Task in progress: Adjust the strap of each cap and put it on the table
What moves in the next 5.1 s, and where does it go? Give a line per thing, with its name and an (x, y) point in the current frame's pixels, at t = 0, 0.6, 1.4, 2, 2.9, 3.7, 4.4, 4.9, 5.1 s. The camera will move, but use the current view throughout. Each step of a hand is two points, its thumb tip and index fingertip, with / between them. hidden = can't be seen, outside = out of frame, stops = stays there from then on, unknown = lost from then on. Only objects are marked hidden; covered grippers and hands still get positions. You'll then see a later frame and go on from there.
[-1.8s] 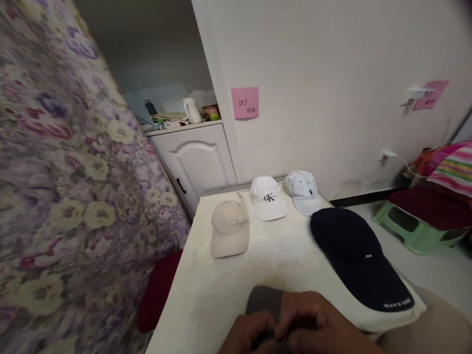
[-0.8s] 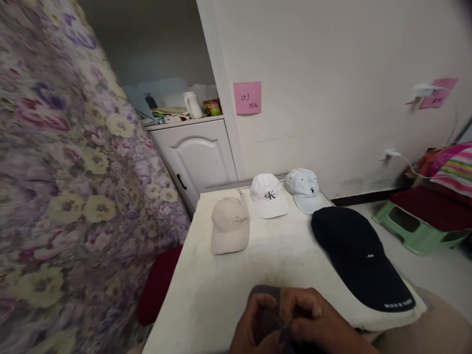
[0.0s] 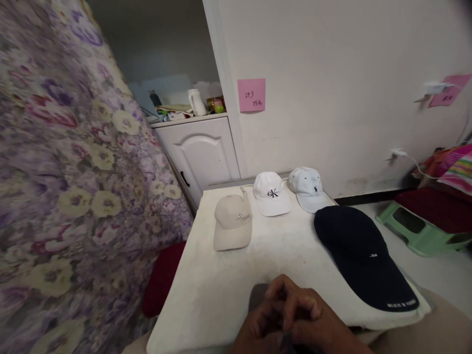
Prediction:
gray baseball cap: (279, 332) (282, 327) (285, 328) stops
left hand: (296, 343)/(302, 325) (290, 338)/(287, 332) (293, 330)/(288, 331) (295, 325)/(288, 330) (293, 322)/(294, 329) (287, 317)/(285, 322) (290, 321)/(287, 325) (293, 322)/(292, 329) (294, 322)/(293, 327)
right hand: (284, 348)/(288, 335) (284, 316)/(285, 314) (290, 314)/(290, 320) (288, 314)/(296, 318) (290, 305)/(295, 314) (289, 305)/(288, 301) (294, 312)/(291, 318) (295, 314)/(298, 315) (291, 313)/(295, 314)

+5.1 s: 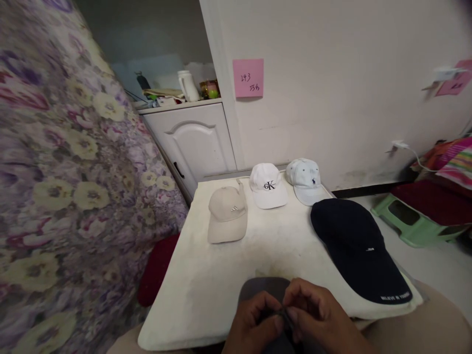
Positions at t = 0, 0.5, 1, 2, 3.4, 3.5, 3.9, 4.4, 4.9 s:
gray baseball cap: (280, 325) (281, 326) (280, 322) (276, 333) (284, 339) (284, 339) (286, 337) (275, 346) (273, 353)
left hand: (286, 321)/(284, 326) (287, 326)/(286, 327) (285, 326)/(285, 324) (279, 337)/(280, 337) (292, 332)/(292, 328) (293, 331)/(292, 327) (291, 327)/(291, 323) (276, 329)/(280, 333) (275, 335)/(276, 335)
right hand: (284, 311)/(287, 312) (284, 317)/(288, 315) (284, 325)/(289, 315) (289, 332)/(287, 324) (303, 325)/(300, 317) (304, 326)/(300, 318) (305, 326)/(299, 318) (281, 326)/(285, 325) (288, 333)/(286, 335)

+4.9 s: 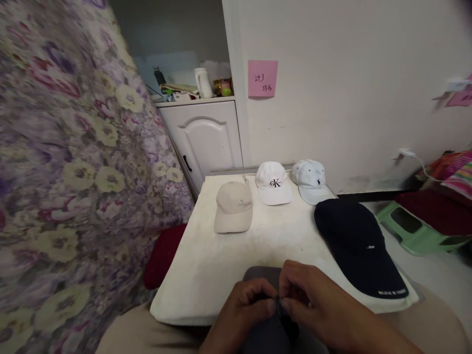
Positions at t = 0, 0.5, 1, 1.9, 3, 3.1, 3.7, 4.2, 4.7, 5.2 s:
gray baseball cap: (277, 322) (278, 320) (280, 321) (280, 319) (275, 314) (275, 313) (279, 311) (279, 307) stops
left hand: (280, 307)/(280, 308) (281, 302)/(281, 304) (284, 305)/(285, 306) (286, 305)/(286, 308) (282, 298)/(278, 305) (282, 301)/(279, 306) (287, 303)/(287, 308) (289, 305)/(292, 306) (287, 311)/(269, 300) (288, 313)/(279, 311)
right hand: (292, 306)/(290, 307) (290, 298)/(287, 306) (292, 301)/(290, 306) (291, 302)/(291, 305) (285, 304)/(282, 304) (285, 305)/(280, 305) (287, 302)/(284, 308) (289, 298)/(283, 290) (288, 310)/(284, 304) (290, 314)/(291, 306)

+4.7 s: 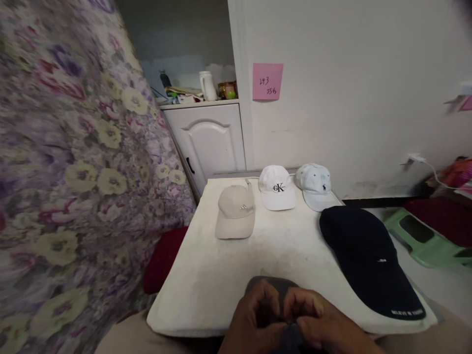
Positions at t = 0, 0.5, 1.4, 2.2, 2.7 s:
left hand: (293, 333)/(273, 318) (295, 338)/(284, 333) (282, 342)/(276, 334) (290, 341)/(279, 337) (287, 336)/(272, 333)
right hand: (294, 333)/(289, 324) (297, 337)/(297, 327) (298, 334)/(298, 330) (294, 327)/(300, 328) (293, 322)/(301, 327)

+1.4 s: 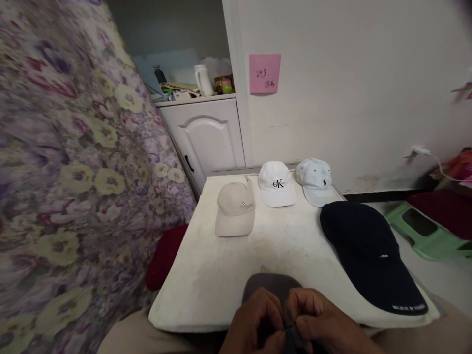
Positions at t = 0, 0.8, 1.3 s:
right hand: (296, 332)/(297, 328) (292, 326)/(299, 327) (291, 322)/(299, 325)

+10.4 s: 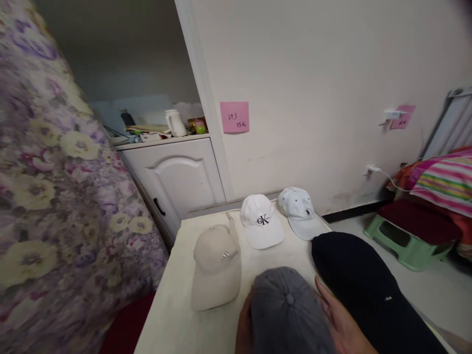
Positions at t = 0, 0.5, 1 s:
gray baseball cap: (289, 317) (289, 329) (293, 336)
right hand: (311, 280)/(297, 287) (314, 307)/(304, 306) (312, 309)/(304, 312)

